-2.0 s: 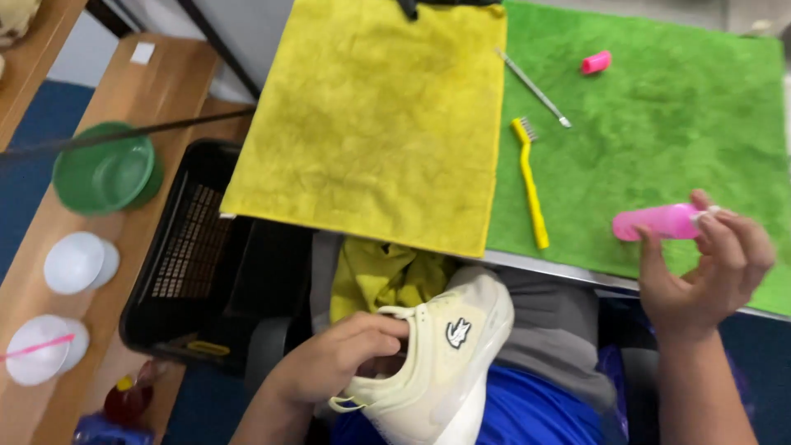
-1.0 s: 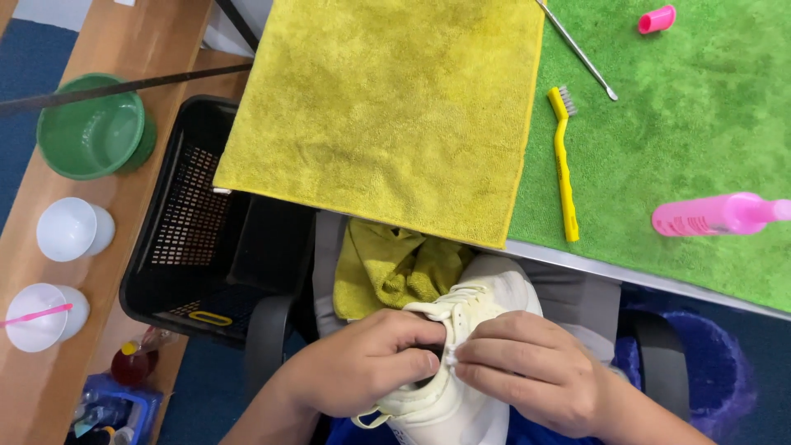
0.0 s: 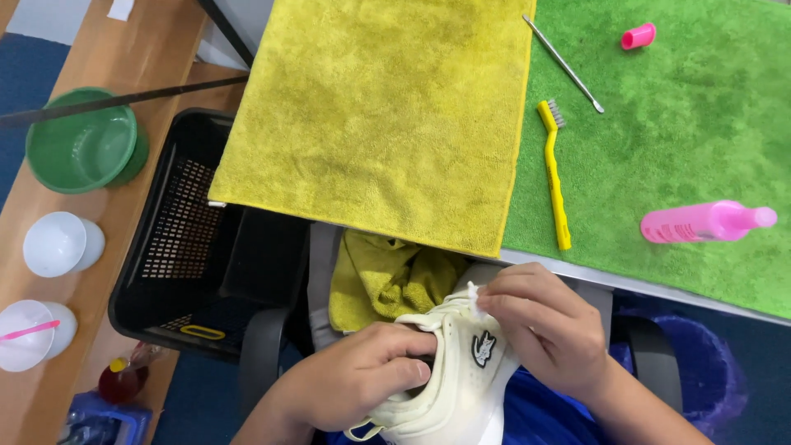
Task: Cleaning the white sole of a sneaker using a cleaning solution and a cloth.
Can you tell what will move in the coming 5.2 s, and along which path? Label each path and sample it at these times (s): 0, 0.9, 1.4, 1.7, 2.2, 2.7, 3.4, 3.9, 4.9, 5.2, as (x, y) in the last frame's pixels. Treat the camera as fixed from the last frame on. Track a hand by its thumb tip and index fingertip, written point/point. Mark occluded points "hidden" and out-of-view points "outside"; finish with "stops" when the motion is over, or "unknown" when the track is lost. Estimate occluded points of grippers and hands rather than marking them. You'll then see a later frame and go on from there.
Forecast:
white sneaker: (460, 371) (457, 387) (450, 376) (441, 384) (436, 400) (440, 405) (431, 416) outside outside outside
small white cloth wad: (475, 298) hidden hidden hidden (435, 406) (445, 315) (600, 338) (585, 392) outside (520, 436)
left hand: (433, 373)/(431, 391) (430, 366)/(448, 369) (434, 370)/(405, 390) (431, 368)/(400, 386) (427, 370)/(392, 382) (425, 366)/(394, 382) outside outside outside/(488, 436) outside/(492, 434)
right hand: (498, 316)/(482, 311) (486, 396)/(456, 375) (423, 441)/(427, 432) (427, 432)/(424, 432) (449, 435)/(438, 416) (473, 323)/(455, 323) (627, 347)/(630, 339) (609, 406)/(612, 398) outside outside

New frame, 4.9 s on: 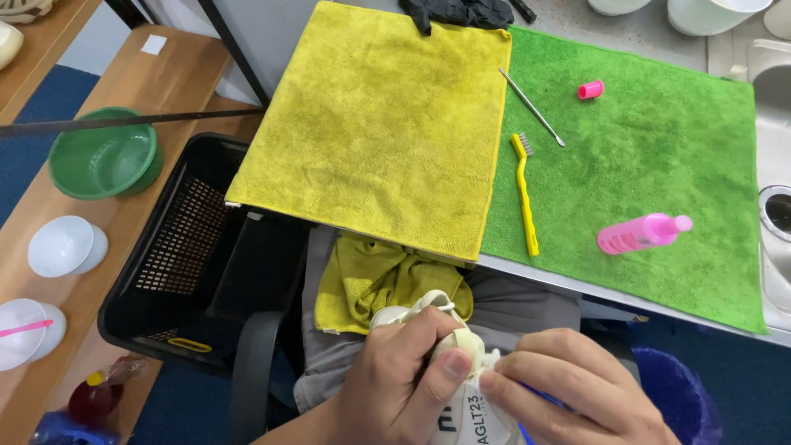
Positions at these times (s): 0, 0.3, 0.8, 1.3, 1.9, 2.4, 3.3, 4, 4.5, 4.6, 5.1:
white sneaker: (460, 389) (457, 395) (462, 396) (470, 399) (471, 393) (467, 390) (477, 387) (450, 380) (488, 361) (518, 359) (550, 348)
small white cloth wad: (489, 362) (487, 363) (498, 355) (506, 353) (548, 363) (507, 352) (522, 334) (492, 349) (585, 340) (592, 337) (599, 321)
left hand: (460, 357)/(461, 356) (466, 354)/(464, 356) (466, 346)/(459, 360) (471, 345)/(464, 356) (468, 338)/(460, 353) (466, 338)/(468, 350) (472, 321)/(473, 340) (438, 327)/(442, 351) (485, 302)/(496, 280) (514, 303)/(528, 283) (570, 284)/(588, 284)
right hand: (505, 418)/(486, 385) (517, 418)/(483, 386) (518, 405)/(496, 372) (532, 387)/(511, 363) (561, 375)/(541, 367) (533, 391)/(508, 362) (541, 372)/(519, 346) (516, 369)/(492, 355) (602, 341)/(598, 345) (613, 341)/(611, 345) (621, 344)/(604, 328)

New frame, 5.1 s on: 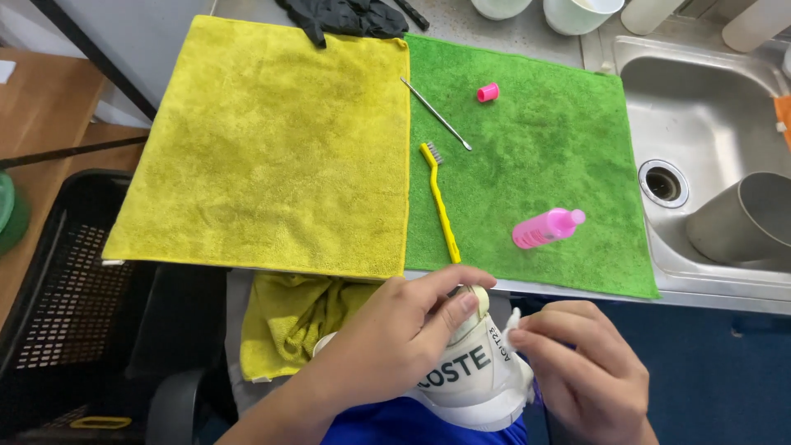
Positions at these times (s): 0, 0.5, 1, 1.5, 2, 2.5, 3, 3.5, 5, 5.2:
white sneaker: (467, 368) (446, 378) (335, 433) (319, 442) (325, 443) (330, 443) (327, 442) (332, 444) outside (364, 441)
small white cloth wad: (510, 329) (571, 312) (444, 415) (415, 430) (390, 441) outside (422, 425) (386, 434) (408, 402) (409, 403)
left hand: (476, 300)/(496, 293) (435, 314)/(467, 306) (306, 377)/(356, 370) (295, 371)/(344, 367) (307, 372)/(355, 369) (314, 373)/(362, 370) (303, 364)/(352, 357) (313, 368)/(361, 364) (350, 358)/(390, 356) (350, 352)/(390, 352)
right hand: (532, 349)/(516, 335) (586, 315)/(580, 318) outside/(454, 429) outside/(423, 422) outside outside outside/(418, 432) (400, 444)/outside (423, 439)/(409, 428) (425, 437)/(408, 430)

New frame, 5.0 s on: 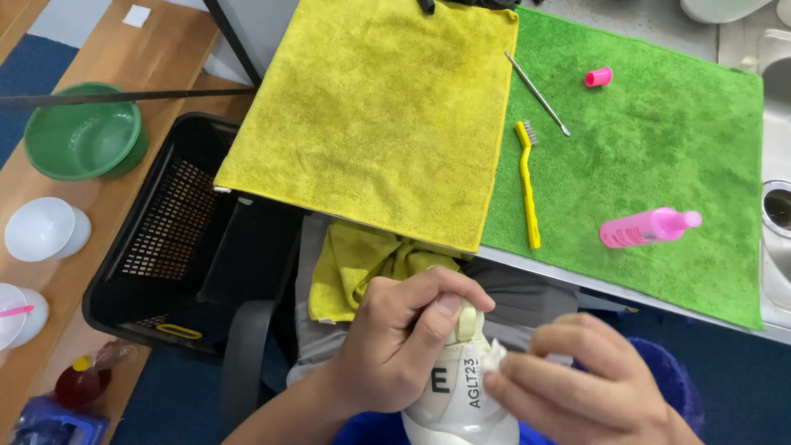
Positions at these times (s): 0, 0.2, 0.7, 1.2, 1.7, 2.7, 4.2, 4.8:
white sneaker: (457, 381) (458, 376) (461, 371) (460, 376) (476, 374) (491, 375) (498, 381) (507, 379)
small white cloth wad: (492, 357) (492, 359) (517, 341) (504, 386) (586, 372) (530, 377) (531, 342) (585, 333)
left hand: (456, 298)/(490, 307) (456, 293)/(489, 303) (450, 287)/(484, 296) (454, 297)/(488, 304) (464, 297)/(497, 300) (515, 295)/(537, 296) (515, 308)/(539, 306) (513, 309)/(539, 308)
right hand: (502, 394)/(492, 380) (505, 393)/(490, 382) (545, 373)/(517, 352) (541, 422)/(508, 405) (608, 394)/(579, 382) (537, 387)/(529, 383) (544, 375)/(520, 370) (602, 365)/(572, 344)

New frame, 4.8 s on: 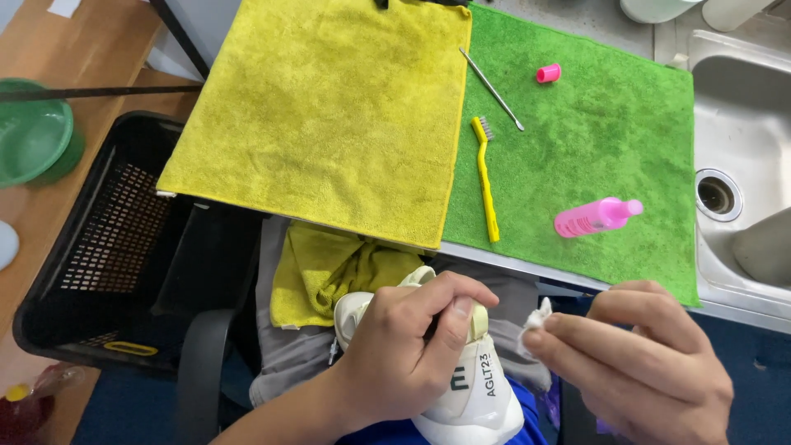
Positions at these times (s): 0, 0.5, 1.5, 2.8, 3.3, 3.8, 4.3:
white sneaker: (463, 377) (452, 378) (442, 367) (460, 345) (457, 373) (453, 356) (431, 351)
small white cloth wad: (535, 325) (612, 387) (538, 349) (584, 332) (559, 325) (570, 332) (581, 339)
left hand: (467, 306)/(493, 304) (441, 299)/(473, 299) (426, 289)/(459, 291) (454, 266)/(486, 267) (464, 319)/(481, 298) (481, 291)/(494, 277) (420, 276)/(442, 265)
right hand: (552, 356)/(524, 337) (626, 428)/(612, 402) (555, 369)/(534, 363) (603, 346)/(593, 344) (567, 340)/(572, 345) (476, 364)/(467, 372) (600, 348)/(589, 342)

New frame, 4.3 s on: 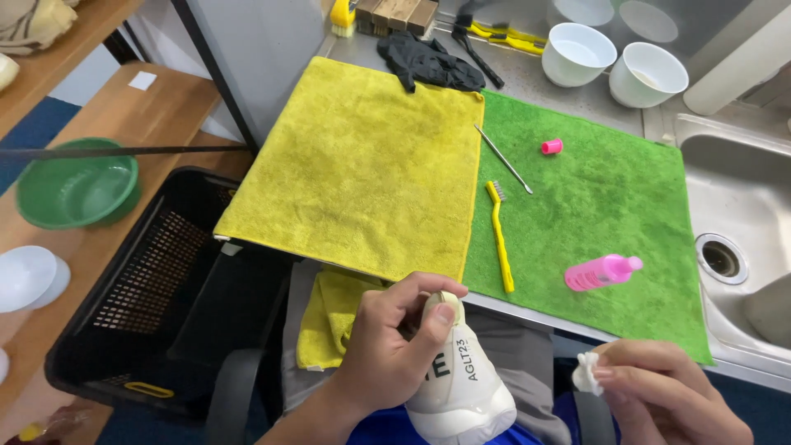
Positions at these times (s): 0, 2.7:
small white cloth wad: (587, 372) (539, 337)
right hand: (605, 381)/(594, 375) (538, 347)/(538, 338)

